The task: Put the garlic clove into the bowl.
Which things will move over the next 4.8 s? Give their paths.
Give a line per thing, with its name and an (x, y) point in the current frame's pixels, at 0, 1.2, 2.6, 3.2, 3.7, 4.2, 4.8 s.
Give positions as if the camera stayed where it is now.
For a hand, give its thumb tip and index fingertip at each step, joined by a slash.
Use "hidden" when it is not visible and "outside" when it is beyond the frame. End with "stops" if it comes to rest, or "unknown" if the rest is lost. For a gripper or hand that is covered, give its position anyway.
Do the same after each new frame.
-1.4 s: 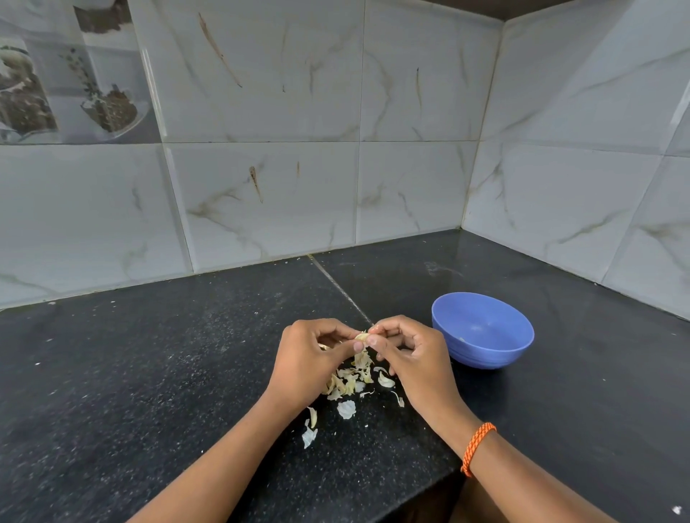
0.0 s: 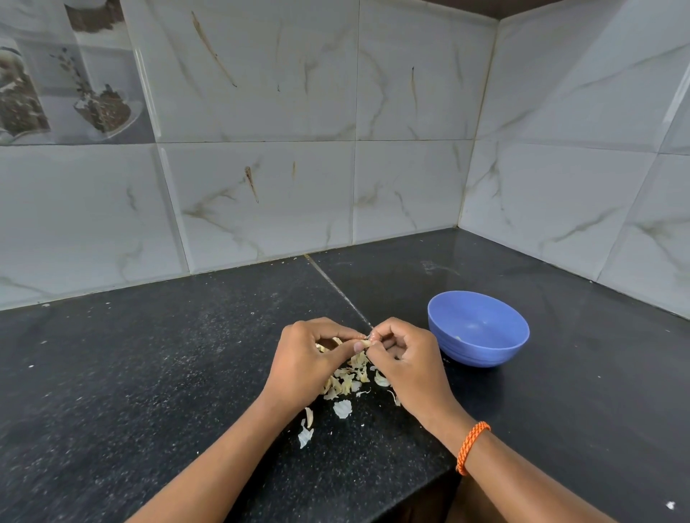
garlic clove: (367, 342) (355, 335) stops
left hand: (362, 342)/(365, 337) (360, 332)/(352, 333) (359, 337)/(354, 310) (357, 336)/(348, 313) (352, 335)/(343, 307) (361, 339)/(348, 308) (350, 331)/(338, 311)
right hand: (365, 343)/(369, 349) (363, 344)/(361, 318) (368, 335)/(386, 322) (371, 338)/(381, 327) (358, 344)/(368, 319) (369, 333)/(374, 310) (371, 334)/(377, 313)

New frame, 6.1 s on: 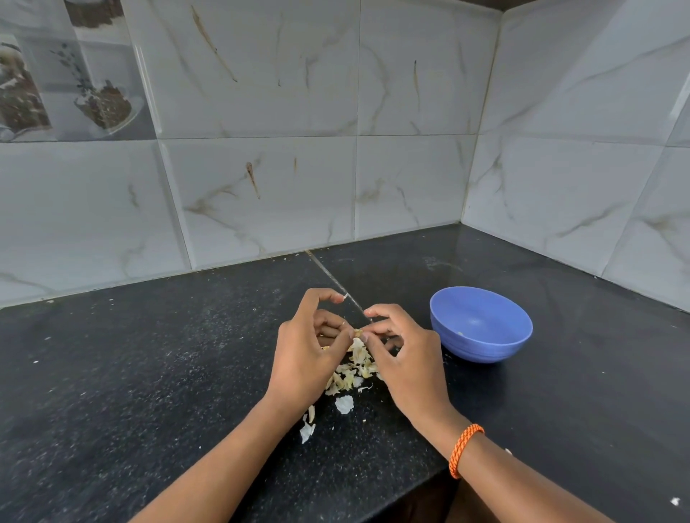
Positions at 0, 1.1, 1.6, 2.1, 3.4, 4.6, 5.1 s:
left hand: (351, 328)/(341, 301) (357, 332)/(339, 303) (357, 336)/(342, 300) (361, 335)/(354, 303) (359, 334)/(352, 302) (340, 332)/(354, 308) (350, 335)/(354, 314)
right hand: (363, 334)/(366, 311) (359, 338)/(364, 306) (368, 326)/(369, 307) (376, 321)/(383, 305) (365, 331)/(365, 306) (374, 330)/(385, 300) (371, 331)/(379, 303)

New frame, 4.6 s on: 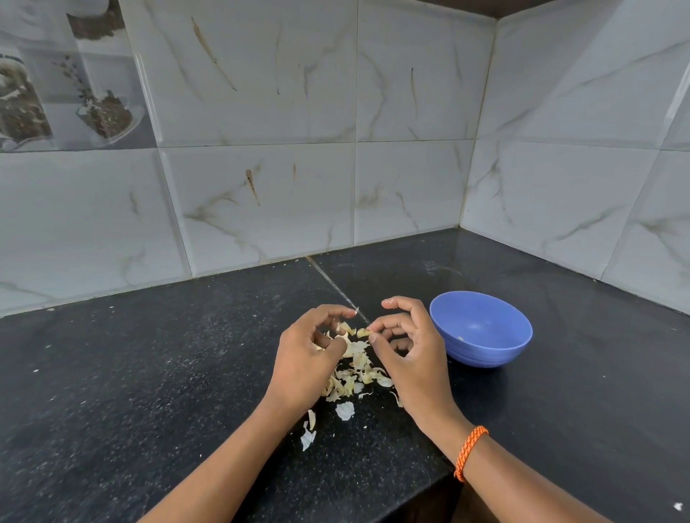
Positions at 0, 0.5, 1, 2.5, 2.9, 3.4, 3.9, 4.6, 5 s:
garlic clove: (362, 333) (363, 340) (445, 300) hidden hidden hidden hidden hidden hidden
garlic clove: hidden hidden hidden hidden (363, 344) (359, 339) (379, 323) hidden hidden
left hand: (340, 338)/(354, 314) (350, 341)/(354, 320) (349, 335)/(341, 344) (330, 324)/(338, 329) (359, 343)/(360, 347) (355, 338)/(350, 342) (347, 332)/(357, 320) (338, 334)/(351, 333) (346, 338)/(356, 337)
right hand: (374, 336)/(384, 306) (371, 336)/(379, 309) (463, 291)/(453, 270) (351, 332)/(343, 332) (361, 350)/(361, 343) (367, 340)/(361, 334) (387, 325)/(379, 317) (378, 352)/(377, 361) (370, 346)/(370, 352)

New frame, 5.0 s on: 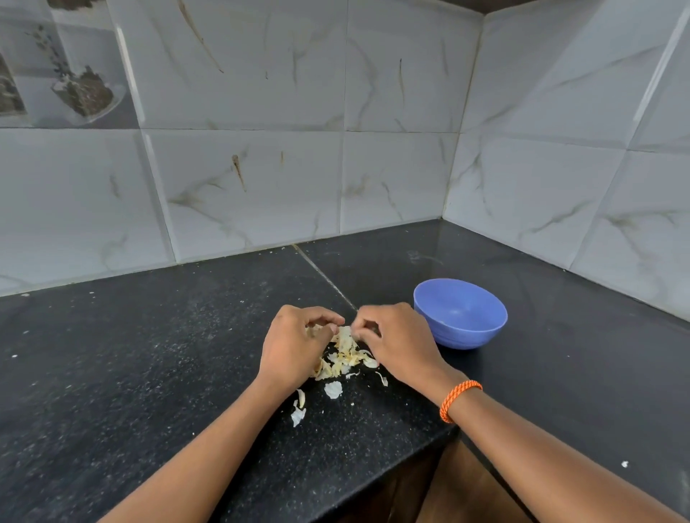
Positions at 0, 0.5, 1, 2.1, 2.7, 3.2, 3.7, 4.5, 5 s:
garlic clove: hidden (349, 325) (347, 318) (352, 320) (355, 323) (356, 317) (342, 309) (342, 315) (347, 320)
left hand: (335, 323)/(344, 321) (351, 325)/(350, 316) (340, 322)/(346, 312) (346, 316)/(351, 319) (348, 328)/(352, 326) (347, 316)/(352, 312) (333, 306)/(334, 301) (336, 313)/(335, 309) (338, 319)/(342, 313)
right hand: (358, 330)/(357, 335) (361, 323)/(352, 320) (354, 325)/(355, 321) (361, 319)/(353, 321) (354, 327)/(362, 331) (359, 321)/(362, 328) (353, 319)/(352, 319) (366, 320)/(345, 313) (358, 320)/(350, 316)

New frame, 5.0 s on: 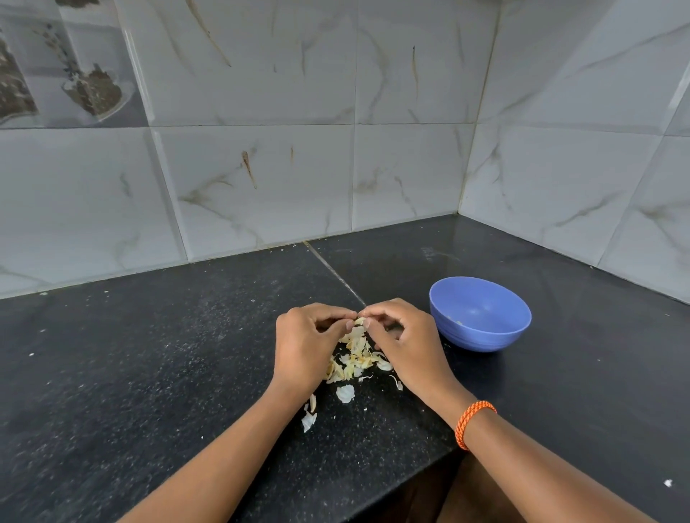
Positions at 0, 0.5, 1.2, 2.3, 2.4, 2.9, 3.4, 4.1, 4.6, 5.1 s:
garlic clove: (359, 320) (375, 333) (367, 319) (357, 318) (359, 319) (358, 314) (361, 314) (361, 316) (370, 309) (363, 315)
left hand: (349, 319)/(353, 313) (332, 317)/(344, 316) (352, 320)/(356, 309) (356, 316)/(357, 322) (358, 317)/(359, 323) (361, 317)/(358, 315) (359, 315)/(356, 321) (366, 314)/(356, 326) (344, 307)/(345, 327) (358, 318)/(361, 311)
right hand: (370, 320)/(362, 316) (377, 329)/(373, 335) (378, 317)/(364, 311) (364, 321)/(360, 313) (367, 323)/(362, 315) (368, 318)/(366, 307) (363, 319)/(361, 305) (367, 319)/(362, 311) (380, 311)/(370, 298) (374, 315)/(370, 309)

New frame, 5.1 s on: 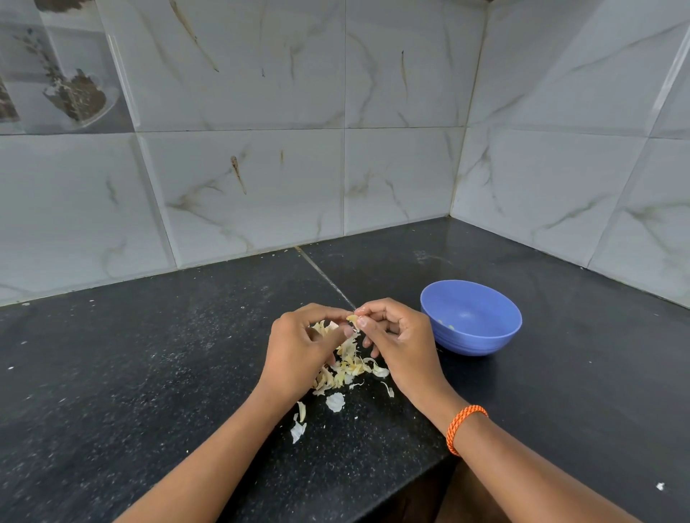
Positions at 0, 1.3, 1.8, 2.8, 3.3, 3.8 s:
left hand: (348, 323)/(351, 316) (347, 322)/(346, 315) (346, 320)/(348, 315) (343, 322)/(347, 311) (335, 320)/(339, 310) (334, 321)/(337, 315)
right hand: (364, 320)/(360, 315) (359, 323)/(357, 316) (352, 325)/(347, 327) (367, 316)/(364, 323) (358, 323)/(365, 326) (363, 333)/(375, 336)

